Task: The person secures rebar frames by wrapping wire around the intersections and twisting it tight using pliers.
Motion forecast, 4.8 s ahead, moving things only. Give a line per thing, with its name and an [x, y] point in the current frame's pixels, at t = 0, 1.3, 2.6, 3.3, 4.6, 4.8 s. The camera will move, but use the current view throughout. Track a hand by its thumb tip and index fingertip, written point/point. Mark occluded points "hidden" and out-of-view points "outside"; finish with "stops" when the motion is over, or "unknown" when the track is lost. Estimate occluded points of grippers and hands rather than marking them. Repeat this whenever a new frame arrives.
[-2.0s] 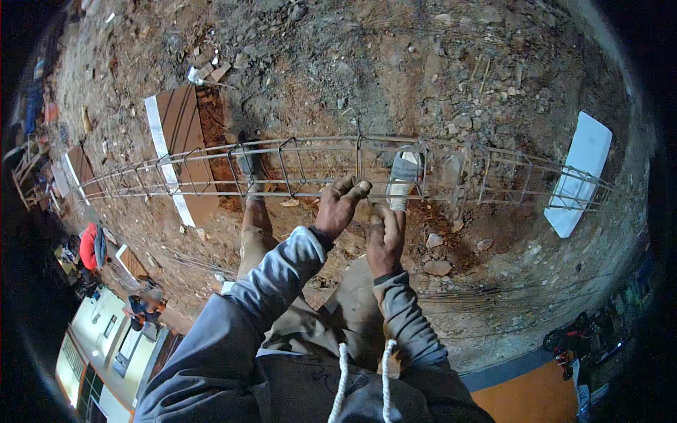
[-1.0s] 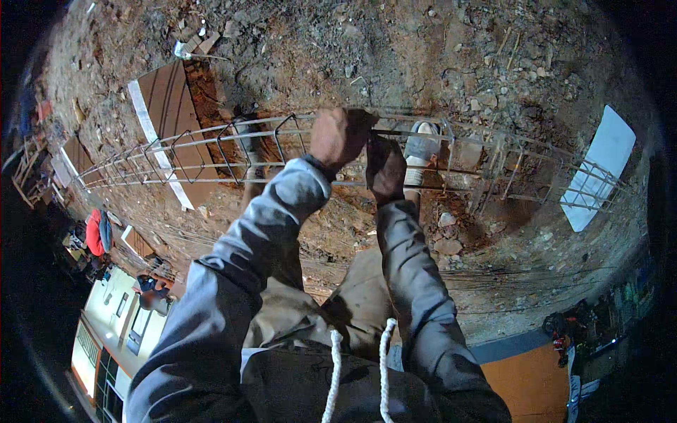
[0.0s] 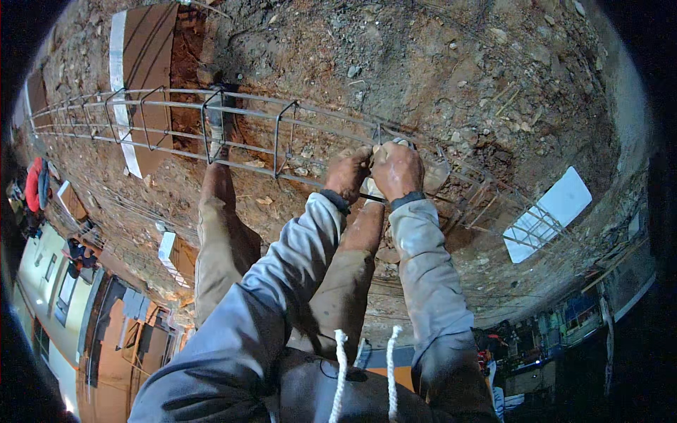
long steel pliers: [472, 204] [472, 204] [483, 209] [452, 185] [413, 167] [414, 158]
thin tie wire: [374, 149] [391, 147] [401, 143] [390, 139] [381, 145] [377, 138]
left hand: [368, 156]/[369, 159] [385, 148]/[388, 151] [375, 160]/[361, 145] [383, 154]/[378, 142] [381, 159]/[387, 130] [407, 187]/[402, 171]
right hand: [376, 147]/[383, 154] [398, 146]/[403, 150] [468, 220]/[490, 219] [461, 219]/[467, 203] [436, 200]/[452, 210] [438, 184]/[452, 183]

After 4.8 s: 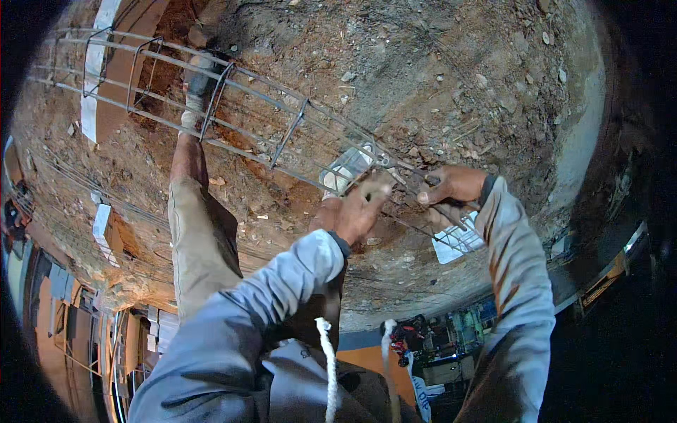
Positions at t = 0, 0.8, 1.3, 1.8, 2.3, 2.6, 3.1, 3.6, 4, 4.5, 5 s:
long steel pliers: [404, 176] [413, 173] [417, 167] [416, 162] [419, 175] [422, 170] [386, 202] [368, 181] stops
thin tie wire: hidden hidden hidden hidden hidden hidden hidden [304, 179] [282, 160] [303, 113] [287, 124]
left hand: [387, 195]/[378, 178] [397, 147]/[419, 157] [392, 142]/[409, 144] [385, 140]/[402, 135] [396, 147]/[414, 154] [392, 143]/[417, 148] [370, 184]/[362, 185] [296, 160]/[301, 160] [280, 136]/[270, 133] [312, 96]/[299, 95] [278, 117]/[287, 123]
right hand: [420, 199]/[426, 198] [439, 189]/[448, 182] [452, 178]/[455, 158] [457, 159]/[458, 153] [446, 206]/[465, 208] [462, 182]/[465, 167] [386, 230]/[381, 233] [309, 201]/[330, 179] [296, 169]/[297, 158] [296, 126]/[288, 118] [293, 125]/[297, 131]

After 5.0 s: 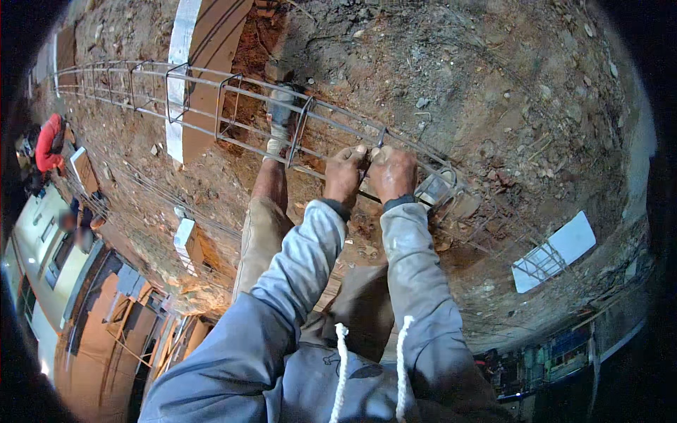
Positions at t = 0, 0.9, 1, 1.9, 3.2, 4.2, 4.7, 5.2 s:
long steel pliers: [447, 202] [447, 202] [447, 202] [447, 202] [445, 180] [434, 158] [433, 154] [429, 159]
thin tie wire: [370, 151] [391, 148] [391, 148] [386, 154] [405, 154] [402, 150] [396, 146] [390, 143]
left hand: [362, 145]/[370, 151] [379, 149]/[380, 156] [376, 147]/[378, 155] [366, 145]/[375, 148] [384, 142]/[389, 149] [382, 139]/[387, 148] [386, 136]/[393, 144] [386, 134]/[387, 155]
right hand: [376, 152]/[380, 158] [394, 132]/[389, 153] [394, 133]/[388, 153] [391, 143]/[391, 150] [480, 218]/[455, 171] [469, 165]/[470, 150] [477, 168]/[471, 132] [461, 179]/[470, 180]

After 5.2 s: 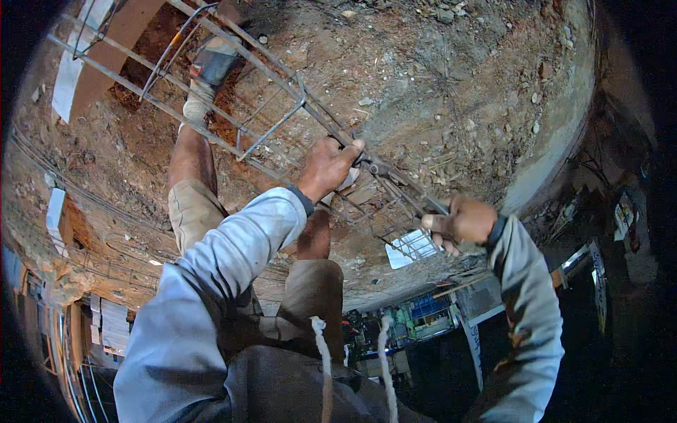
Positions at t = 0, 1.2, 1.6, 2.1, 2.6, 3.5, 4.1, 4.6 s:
long steel pliers: [402, 186] [402, 167] [393, 206] [402, 188] [367, 208] [346, 210] stops
thin tie wire: hidden hidden hidden hidden hidden [451, 99] [397, 78] hidden
left hand: [363, 146]/[347, 162] [358, 141]/[348, 154] [357, 141]/[346, 154] [352, 139]/[336, 163] [360, 146]/[341, 162] [362, 171]/[342, 172] [356, 172]/[333, 178] [311, 188]/[299, 163]
right hand: [433, 216]/[433, 214] [459, 184]/[453, 147] [416, 219]/[399, 242] [419, 227]/[436, 195] [362, 247]/[355, 240] [446, 103]/[449, 98] [394, 75]/[391, 69] unknown

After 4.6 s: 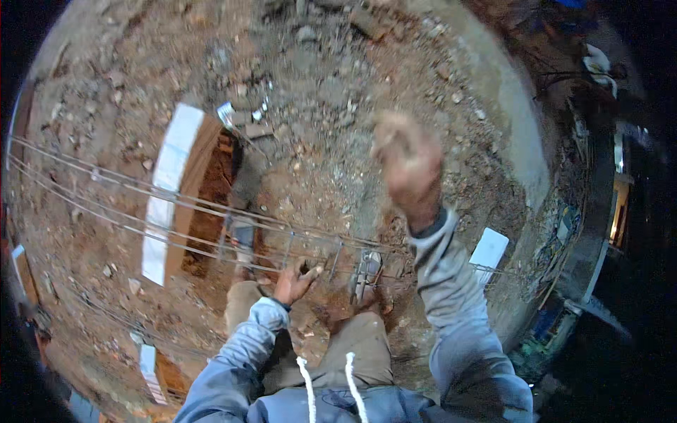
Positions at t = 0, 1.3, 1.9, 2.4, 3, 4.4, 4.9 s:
thin tie wire: [385, 129] outside outside outside [383, 394] [418, 283] [425, 288]
left hand: [318, 270]/[310, 263] outside outside outside [326, 352]/[322, 351] [415, 277]/[409, 277] [422, 289]/[417, 285]
right hand: [378, 136]/[373, 124] outside outside outside [382, 391]/[380, 383] [410, 288]/[410, 285] [416, 290]/[414, 286]

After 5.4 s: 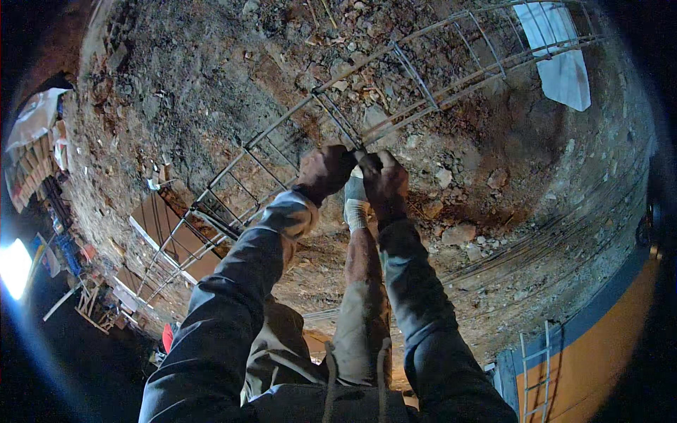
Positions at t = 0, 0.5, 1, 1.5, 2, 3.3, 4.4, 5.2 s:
long steel pliers: [215, 224] [215, 224] [215, 224] [215, 224] [215, 224] [268, 250] [388, 175] [386, 184]
thin tie wire: [357, 153] [356, 150] [360, 146] [362, 157] [342, 155] [273, 199] [273, 199] [364, 152]
left hand: [352, 159]/[348, 158] [340, 145]/[350, 151] [348, 143]/[352, 140] [356, 176]/[359, 159] [359, 181]/[358, 157] [249, 225]/[257, 213] [369, 182]/[374, 179] [400, 177]/[401, 174]
right hand: [362, 154]/[368, 158] [361, 158]/[362, 154] [359, 157]/[374, 148] [364, 183]/[368, 163] [361, 168]/[364, 167] [289, 271]/[290, 252] [427, 226]/[411, 169] [392, 238]/[398, 224]

